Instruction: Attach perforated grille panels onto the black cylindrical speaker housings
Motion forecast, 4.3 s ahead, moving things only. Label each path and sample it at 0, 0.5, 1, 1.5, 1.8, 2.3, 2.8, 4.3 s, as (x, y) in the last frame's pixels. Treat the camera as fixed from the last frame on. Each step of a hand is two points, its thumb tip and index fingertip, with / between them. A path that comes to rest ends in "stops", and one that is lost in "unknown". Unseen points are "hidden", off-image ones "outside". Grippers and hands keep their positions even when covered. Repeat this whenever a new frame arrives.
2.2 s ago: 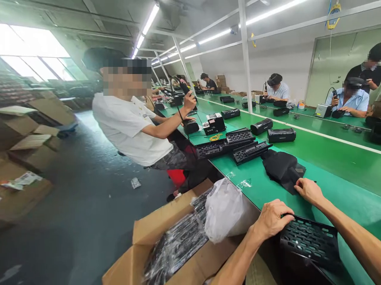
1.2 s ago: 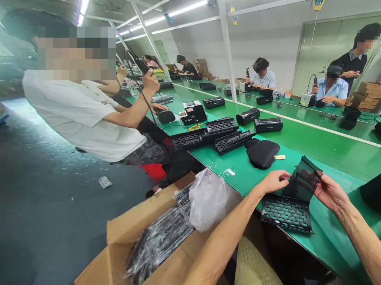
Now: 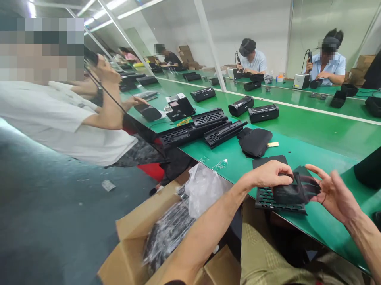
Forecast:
black perforated grille panel: (280, 203) (287, 198) (285, 201) (292, 204) (295, 205) (297, 210) (297, 212) (295, 213)
black mesh fabric sheet: (296, 187) (287, 200) (285, 202) (292, 204) (295, 206) (297, 210) (297, 212) (294, 213)
left hand: (291, 183)/(291, 184) (273, 189)/(271, 177) (268, 189)/(265, 190) (274, 201)/(271, 189) (272, 197)/(272, 190) (273, 196)/(275, 193) (271, 197)/(275, 194) (269, 198)/(274, 198)
right hand: (322, 172)/(306, 169) (303, 194)/(305, 191) (298, 189)/(301, 192) (308, 192)/(306, 196) (313, 194)/(315, 200) (316, 199)/(318, 203) (316, 202)/(319, 204) unknown

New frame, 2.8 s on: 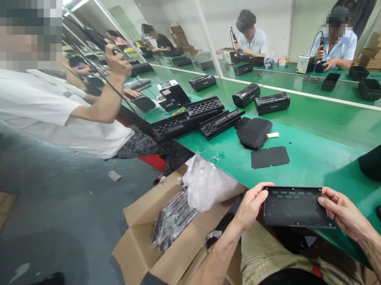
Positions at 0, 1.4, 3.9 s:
black perforated grille panel: (296, 207) (294, 209) (277, 242)
black mesh fabric sheet: (296, 208) (295, 209) (281, 244)
left hand: (269, 191)/(274, 187) (266, 193)/(273, 191) (274, 205)/(290, 214)

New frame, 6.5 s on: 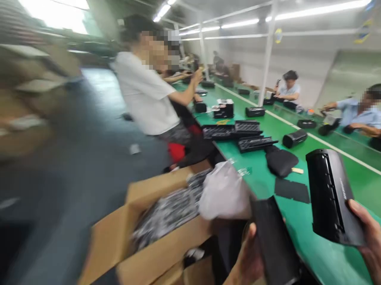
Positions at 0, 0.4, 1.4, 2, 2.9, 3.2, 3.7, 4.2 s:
black perforated grille panel: (275, 240) (268, 244) (277, 259) hidden hidden hidden hidden hidden
black cylindrical speaker housing: (332, 196) (301, 225) (297, 231) (313, 219) (316, 226) (317, 228) (329, 233) (329, 229)
left hand: (258, 226)/(280, 223) (278, 250)/(289, 215) (286, 246)/(290, 203) (281, 217)/(279, 179) (291, 228)/(288, 183) (307, 252)/(298, 195) (292, 231)/(288, 192) (294, 230)/(288, 195)
right hand: (344, 204)/(328, 191) (312, 245)/(307, 200) (316, 252)/(306, 206) (324, 249)/(345, 217) unknown

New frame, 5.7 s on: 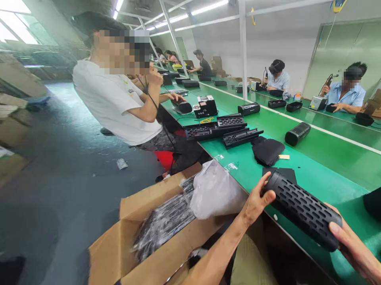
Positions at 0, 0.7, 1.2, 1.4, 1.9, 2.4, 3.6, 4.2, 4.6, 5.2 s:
black perforated grille panel: (301, 209) (345, 149) (346, 150) (347, 150) (351, 153) stops
black perforated grille panel: (243, 139) (243, 139) (243, 139) (245, 139) (269, 169) (286, 193) (292, 206) (300, 219) (302, 222) (303, 224)
black mesh fabric sheet: (282, 174) (282, 174) (282, 174) (274, 178) (314, 190) (313, 217) (293, 205) (302, 217) (305, 220) (305, 222)
black cylindrical speaker housing: (302, 211) (342, 152) (344, 153) (346, 154) (350, 156) stops
left hand: (272, 193)/(272, 174) (268, 186)/(271, 181) (243, 148)/(246, 149) (243, 137)/(242, 138) (258, 180)/(261, 180) (301, 217)/(299, 194) (274, 188)/(274, 190) (281, 202)/(272, 200) (281, 202)/(274, 203) (280, 203)/(275, 203)
right hand: (329, 218)/(319, 207) (349, 149)/(344, 146) (296, 180)/(299, 183) (275, 183)/(280, 188) (320, 182)/(321, 195) (301, 192)/(308, 206) (308, 197)/(311, 199) (319, 204)/(317, 210) (322, 208)/(319, 212) (324, 213)/(324, 219)

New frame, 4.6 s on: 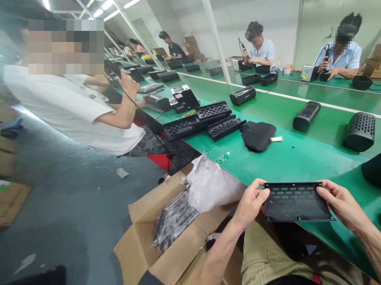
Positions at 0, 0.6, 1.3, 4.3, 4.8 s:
black perforated grille panel: (297, 202) (299, 203) (299, 203) hidden (254, 207)
black mesh fabric sheet: (297, 203) (299, 205) (299, 204) hidden (255, 207)
black cylindrical speaker housing: (306, 116) (306, 116) (306, 116) (354, 113) (315, 152)
left hand: (272, 188)/(267, 188) (271, 189)/(269, 187) (276, 208)/(273, 185) unknown
right hand: (317, 186)/(314, 190) (319, 190)/(319, 194) (322, 192)/(318, 189) outside/(337, 113) unknown

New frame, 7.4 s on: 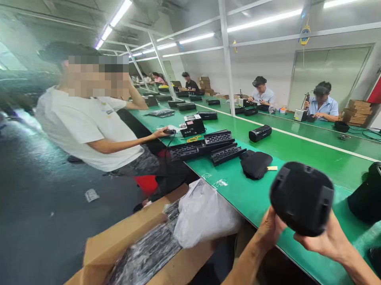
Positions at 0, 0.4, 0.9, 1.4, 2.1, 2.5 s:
black perforated grille panel: (301, 226) (300, 217) (299, 208) (298, 201) (293, 223) (285, 199)
black cylindrical speaker housing: (301, 198) (289, 214) (297, 218) (299, 220) (293, 225) (284, 201)
left hand: (270, 199)/(287, 191) (278, 233)/(270, 188) (271, 225)/(265, 189) (273, 227)/(267, 187) (266, 208)/(265, 187) (261, 190)/(255, 177)
right hand: (296, 228)/(308, 185) (304, 232)/(300, 194) (320, 240)/(322, 208) (323, 229)/(322, 206) (317, 227)/(312, 211) (306, 200)/(302, 200)

